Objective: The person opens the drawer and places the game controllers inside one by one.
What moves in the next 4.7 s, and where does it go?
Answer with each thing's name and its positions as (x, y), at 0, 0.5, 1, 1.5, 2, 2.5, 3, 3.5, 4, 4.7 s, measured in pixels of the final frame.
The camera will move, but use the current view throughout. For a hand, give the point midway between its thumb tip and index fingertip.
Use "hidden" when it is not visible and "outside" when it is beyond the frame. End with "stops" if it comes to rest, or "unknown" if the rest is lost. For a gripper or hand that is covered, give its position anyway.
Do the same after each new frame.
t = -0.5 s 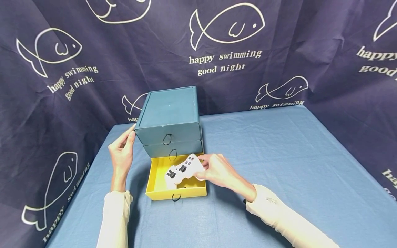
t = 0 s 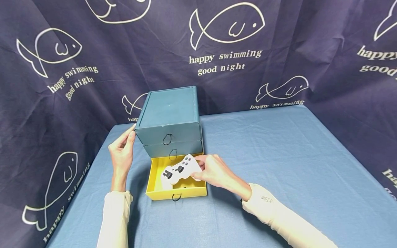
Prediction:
right hand: (195, 171) (194, 171) (195, 171) (195, 169) (189, 186) (182, 203) (180, 204) (179, 205) (179, 206) (180, 201)

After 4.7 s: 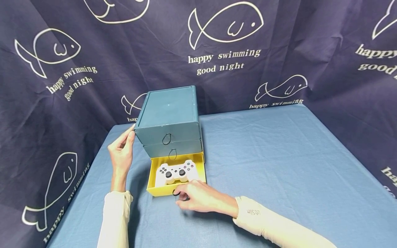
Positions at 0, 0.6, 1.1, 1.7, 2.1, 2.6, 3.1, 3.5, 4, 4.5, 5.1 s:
white game controller: (176, 172) (175, 169) (175, 166) (176, 164) (176, 163) (176, 161) (176, 160) stops
yellow drawer with loop handle: (174, 186) (173, 182) (173, 179) (174, 176) (174, 174) (173, 172) (173, 170) (173, 169) (173, 167) stops
right hand: (180, 201) (180, 197) (179, 193) (180, 190) (179, 187) (179, 184) (179, 182) (180, 180) (180, 177) stops

